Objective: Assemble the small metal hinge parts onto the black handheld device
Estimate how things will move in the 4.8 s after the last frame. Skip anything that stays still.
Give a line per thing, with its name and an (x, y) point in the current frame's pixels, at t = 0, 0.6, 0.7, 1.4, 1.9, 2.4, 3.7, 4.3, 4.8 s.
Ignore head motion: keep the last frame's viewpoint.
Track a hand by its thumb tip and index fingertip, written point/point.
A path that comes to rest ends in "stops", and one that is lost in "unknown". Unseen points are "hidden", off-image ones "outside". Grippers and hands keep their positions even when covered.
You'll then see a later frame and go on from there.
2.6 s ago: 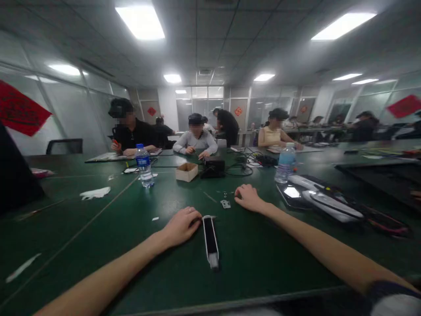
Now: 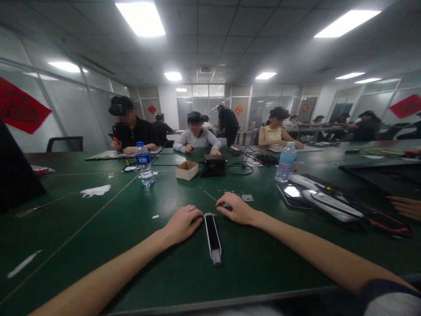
right hand: (217, 209)/(217, 207) (231, 195)/(230, 196) (232, 196)/(232, 198) (212, 211)/(213, 212) (209, 220)/(211, 215) (209, 220)/(210, 217) (222, 216)/(221, 216) (220, 218)/(219, 219) (233, 197)/(233, 194)

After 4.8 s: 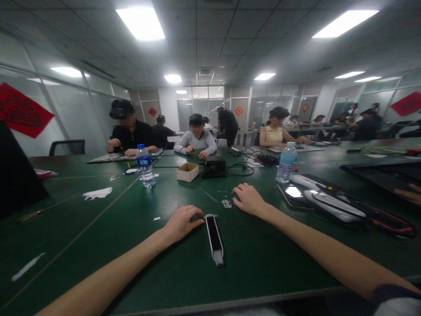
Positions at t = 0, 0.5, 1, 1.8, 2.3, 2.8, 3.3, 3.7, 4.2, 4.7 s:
left hand: (202, 221)/(203, 218) (202, 222)/(202, 218) (202, 222)/(202, 218) (204, 219)/(204, 214) (210, 226)/(211, 223) (203, 223)/(207, 221) (197, 223)/(200, 220) (198, 221)/(200, 219) (200, 221)/(203, 220) (202, 221)/(204, 219)
right hand: (234, 199)/(234, 196) (251, 195)/(249, 194) (248, 196)/(246, 195) (228, 201)/(228, 203) (213, 221)/(212, 225) (215, 220)/(213, 219) (222, 216)/(220, 215) (221, 218)/(219, 218) stops

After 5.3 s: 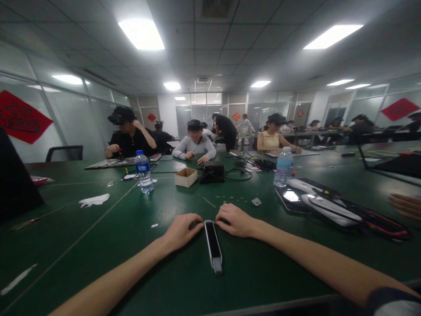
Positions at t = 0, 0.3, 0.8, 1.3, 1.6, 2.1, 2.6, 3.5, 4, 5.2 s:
right hand: (217, 224)/(217, 225) (239, 193)/(236, 194) (246, 201)/(246, 201) (237, 201)/(237, 202) (235, 195)/(236, 198) (231, 195)/(232, 197) (229, 198)/(231, 198) (230, 196)/(228, 197) (229, 198)/(229, 199) (210, 225)/(207, 223)

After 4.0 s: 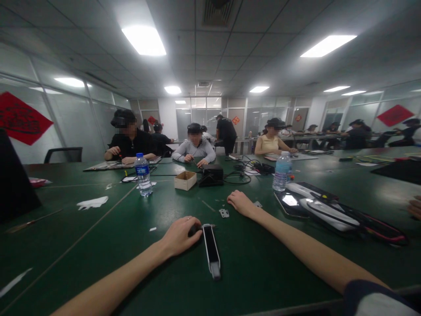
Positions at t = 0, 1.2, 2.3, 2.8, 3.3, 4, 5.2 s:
right hand: (228, 201)/(228, 202) (208, 229)/(206, 226) (207, 229)/(209, 230) (215, 216)/(216, 219) (216, 218)/(217, 219) (215, 227)/(214, 226) (215, 228)/(214, 227)

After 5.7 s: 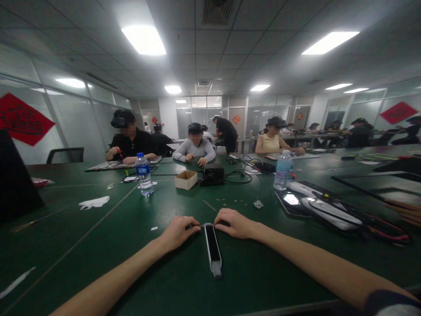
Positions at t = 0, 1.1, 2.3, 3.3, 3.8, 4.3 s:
small metal hinge plate: (258, 205) (258, 205) (258, 205) (230, 222) (208, 236) (196, 221)
left hand: (199, 229)/(200, 228) (200, 231)/(201, 228) (200, 231)/(201, 229) (201, 229)/(201, 224) (207, 241)/(204, 240) (196, 216)/(197, 218)
right hand: (217, 228)/(215, 227) (216, 228)/(214, 227) (216, 228)/(215, 224) (234, 202)/(230, 201) (216, 237)/(213, 243) (214, 229)/(210, 228)

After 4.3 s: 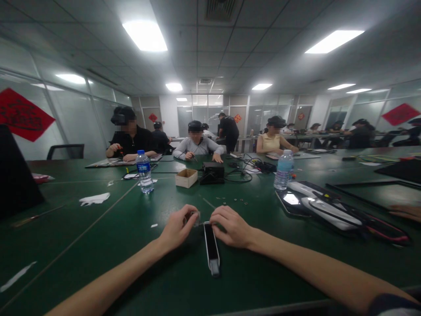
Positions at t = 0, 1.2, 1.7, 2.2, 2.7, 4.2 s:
small metal hinge plate: (197, 219) (195, 230) (197, 223) stops
small metal hinge plate: hidden hidden hidden hidden (225, 210) (218, 224)
left hand: (197, 215)/(198, 216) (198, 221)/(198, 224) (200, 225)/(201, 218) (198, 228)/(202, 224) (197, 226)/(200, 227) (198, 225)/(199, 226)
right hand: (214, 227)/(210, 226) (218, 226)/(218, 227) (219, 225)/(219, 226) (217, 221)/(217, 222) (228, 208)/(229, 210) (219, 226)/(214, 223)

